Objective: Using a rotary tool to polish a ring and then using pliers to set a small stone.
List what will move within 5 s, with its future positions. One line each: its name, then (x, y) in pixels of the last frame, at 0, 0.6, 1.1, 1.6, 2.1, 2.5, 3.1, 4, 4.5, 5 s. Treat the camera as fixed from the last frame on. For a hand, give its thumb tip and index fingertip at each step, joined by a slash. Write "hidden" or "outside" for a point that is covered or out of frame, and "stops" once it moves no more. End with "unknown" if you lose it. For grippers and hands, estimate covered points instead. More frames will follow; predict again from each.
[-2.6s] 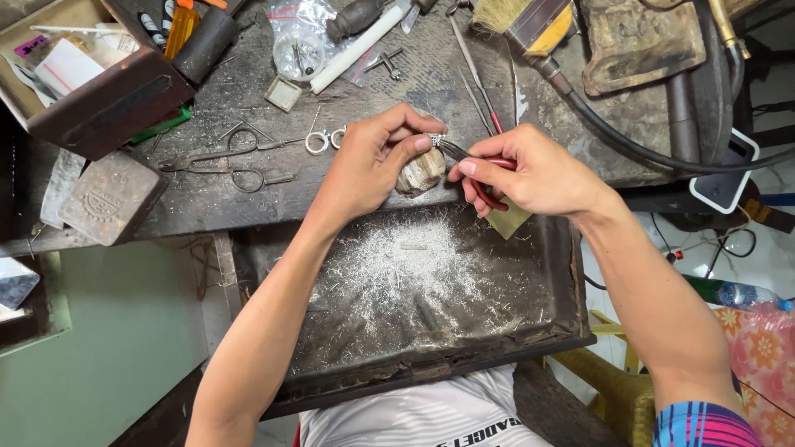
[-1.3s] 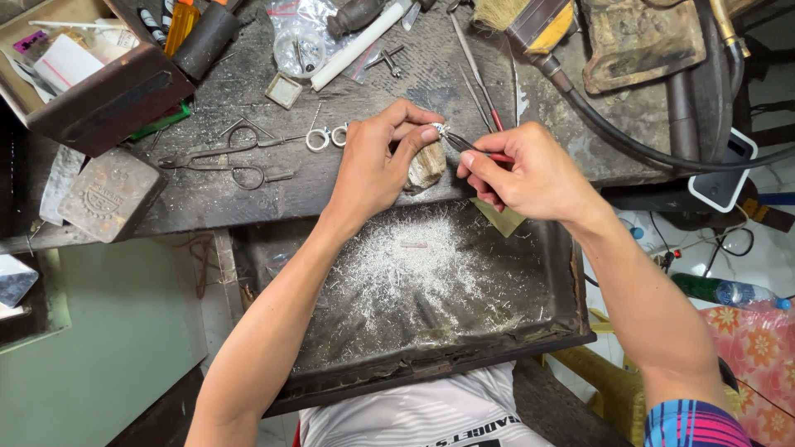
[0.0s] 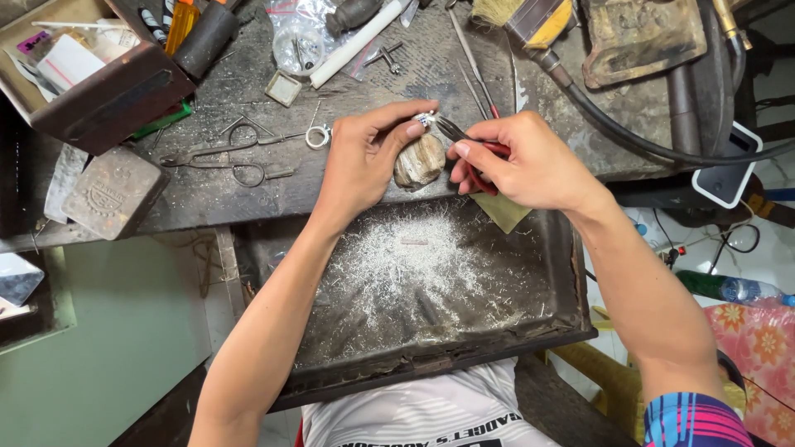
red-handled pliers: (471, 145) (470, 141) (467, 140) (465, 142) (465, 160) (460, 149) (450, 152) (463, 144) (462, 141) (457, 137)
left hand: (419, 124)/(432, 103) (419, 115)/(439, 101) (422, 118)/(438, 104) (420, 118)/(436, 103) (430, 135)/(430, 113) (429, 135)/(425, 117) (427, 134)/(422, 117) (427, 127)/(430, 103) stops
right hand: (458, 145)/(459, 175) (458, 145)/(462, 177) (455, 143)/(469, 178) (451, 144)/(466, 181) (453, 157)/(453, 191) (451, 152)/(457, 186) (449, 153)/(447, 185) (456, 148)/(456, 174) stops

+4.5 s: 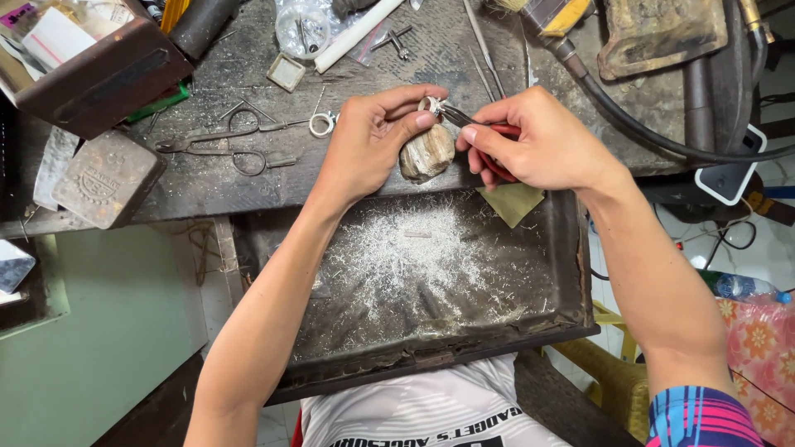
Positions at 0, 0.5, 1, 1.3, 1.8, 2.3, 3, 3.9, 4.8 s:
silver ring with patterned band: (430, 106) (427, 104) (419, 93) (393, 75) (389, 78) (433, 115) (433, 118) (436, 122) (439, 123)
red-handled pliers: (478, 132) (472, 128) (479, 111) (495, 89) (482, 84) (465, 78) stops
small blue gemstone: hidden hidden hidden (408, 97) (433, 96) (457, 96) (440, 115) stops
left hand: (434, 117)/(445, 93) (435, 114)/(440, 93) (423, 106)/(430, 81) (402, 90)/(395, 55) (402, 93)/(392, 60) (440, 127)/(429, 118) (428, 137)/(433, 117) (433, 125)/(431, 118) (435, 125)/(433, 130)
right hand: (461, 133)/(465, 163) (456, 131)/(465, 162) (487, 125)/(485, 156) (491, 97)/(489, 70) (413, 101)/(418, 99) (458, 98)/(462, 89) (442, 122)/(442, 136) (446, 125)/(446, 114) (439, 123)/(449, 134)

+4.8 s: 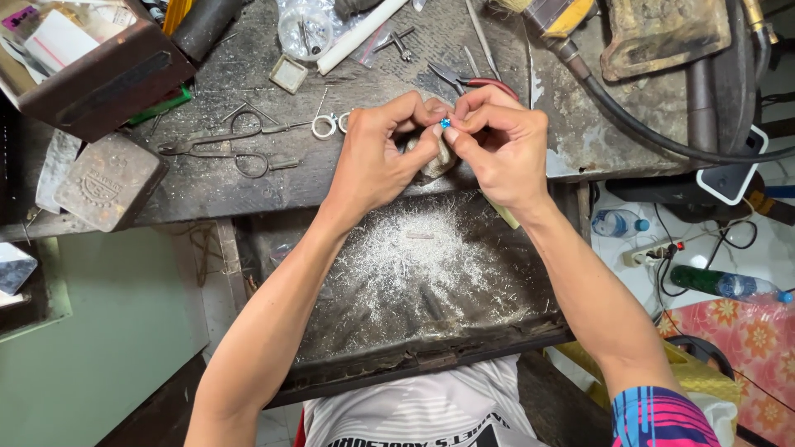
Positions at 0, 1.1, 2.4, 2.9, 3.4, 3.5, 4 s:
silver ring with patterned band: (443, 125) (441, 117) (437, 110) stops
small blue gemstone: (445, 123) (444, 116) (447, 105) (441, 100) stops
left hand: (439, 128)/(437, 133) (436, 121)/(440, 108) (438, 123)/(431, 102) (432, 118)/(430, 99) (426, 114)/(432, 101) stops
right hand: (443, 126)/(453, 137) (447, 131)/(451, 116) (450, 117)/(448, 101) (448, 117)/(447, 100) (442, 119)/(444, 104) stops

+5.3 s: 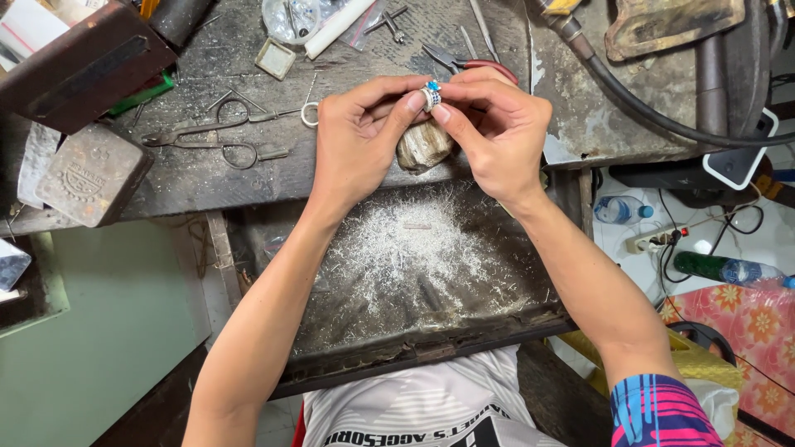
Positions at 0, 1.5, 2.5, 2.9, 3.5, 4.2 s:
silver ring with patterned band: (431, 96) (424, 109) (411, 89) (402, 88) (407, 93) (407, 95)
small blue gemstone: (432, 86) (434, 109) (433, 95) stops
left hand: (421, 99)/(430, 84) (432, 116)/(424, 95) (421, 102)/(415, 74) (412, 99)/(410, 72) (415, 104)/(409, 80) (421, 107)/(414, 82)
right hand: (436, 104)/(439, 92) (434, 110)/(436, 96) (527, 55)/(522, 31) (497, 82)/(494, 69) (519, 42)/(515, 37) (545, 35)/(544, 10)

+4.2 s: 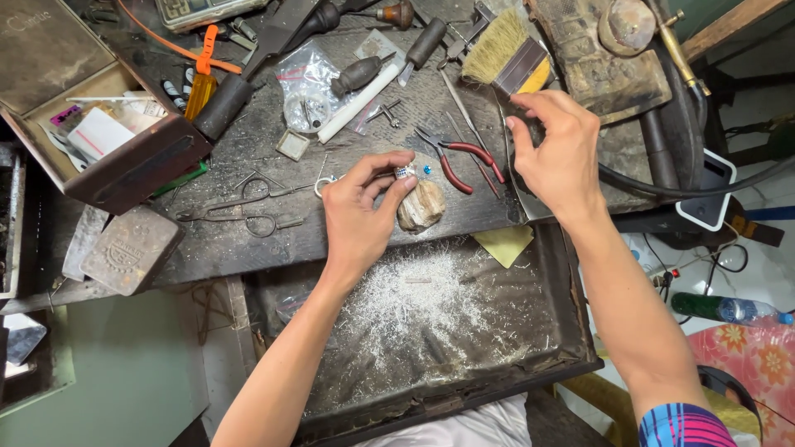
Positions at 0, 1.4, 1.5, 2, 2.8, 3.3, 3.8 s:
wide yellow bristle brush: (509, 57) (488, 66) (477, 77) (467, 124) stops
rotary tool handpiece with flexible shaft: hidden hidden hidden (495, 76) (487, 97) stops
jeweler's frame saw: (470, 32) (470, 32) (470, 32) (470, 32) (483, 28) (509, 0) (531, 86)
right hand: (514, 119)/(511, 101) (477, 113)/(508, 11) (469, 96)/(492, 20) (484, 62)/(506, 35) (486, 61)/(494, 45) (531, 14)/outside (551, 145)/(552, 105)

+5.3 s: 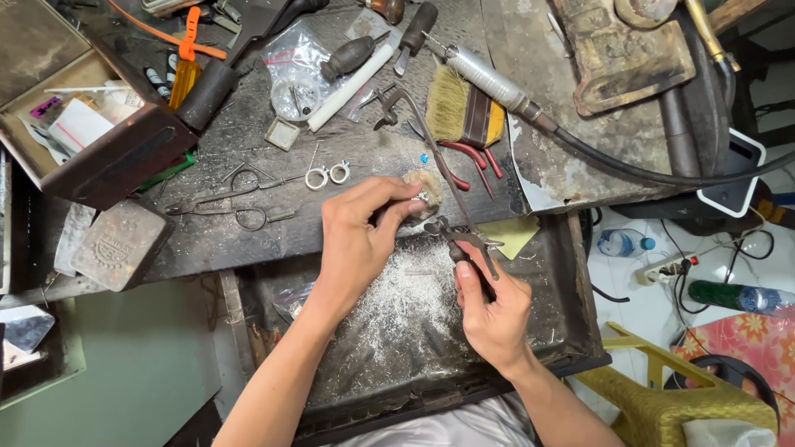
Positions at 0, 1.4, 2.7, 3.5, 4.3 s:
jeweler's frame saw: (437, 174) (440, 174) (456, 164) (464, 187) (465, 199)
right hand: (462, 269)/(459, 245) (467, 270)/(459, 243) (473, 264)/(466, 235) (474, 283)/(476, 254) (475, 294)/(479, 268)

